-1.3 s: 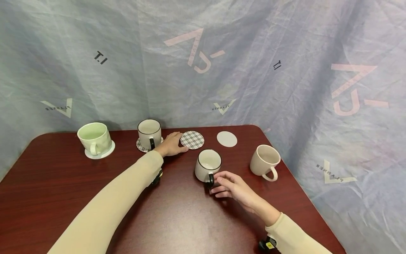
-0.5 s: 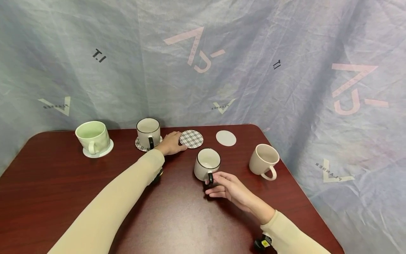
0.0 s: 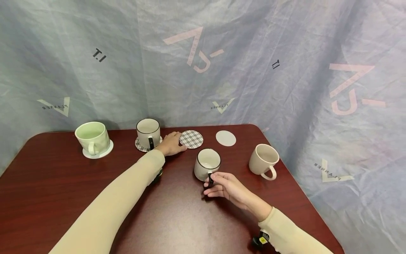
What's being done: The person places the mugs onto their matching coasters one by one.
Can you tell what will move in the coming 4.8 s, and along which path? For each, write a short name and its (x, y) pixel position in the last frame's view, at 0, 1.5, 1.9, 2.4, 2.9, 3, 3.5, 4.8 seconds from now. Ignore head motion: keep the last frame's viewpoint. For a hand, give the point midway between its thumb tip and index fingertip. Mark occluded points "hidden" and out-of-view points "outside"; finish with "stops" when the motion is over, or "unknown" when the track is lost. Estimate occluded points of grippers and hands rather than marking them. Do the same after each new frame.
white mug with black rim and handle: (207, 165) (209, 145) (204, 134) (198, 130) (195, 129) stops
right hand: (208, 180) (215, 159) (210, 145) (203, 139) (199, 137) (199, 137) (197, 137) (201, 136)

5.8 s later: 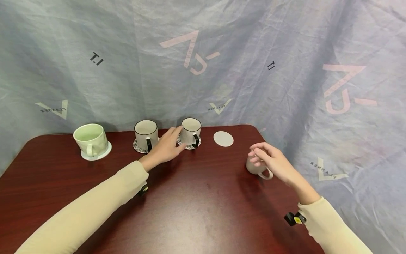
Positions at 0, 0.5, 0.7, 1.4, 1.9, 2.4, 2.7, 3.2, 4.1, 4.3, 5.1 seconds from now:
beige mug: (259, 162) (259, 162) (259, 162) (259, 162) (259, 162) (259, 162) (259, 162) (259, 162) (261, 158) (260, 158) (257, 148)
left hand: (185, 135) (202, 142) (208, 147) (219, 148) (221, 144) (221, 144) (221, 142) (219, 141) stops
right hand: (252, 150) (267, 165) (272, 168) (279, 170) (276, 170) (271, 170) (271, 169) (270, 170) (266, 172) (267, 173) (265, 160)

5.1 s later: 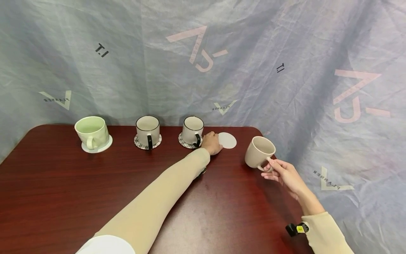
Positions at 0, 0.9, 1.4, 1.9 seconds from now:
beige mug: (259, 152) (240, 133) (233, 130) hidden
right hand: (268, 165) (248, 142) (240, 139) unknown

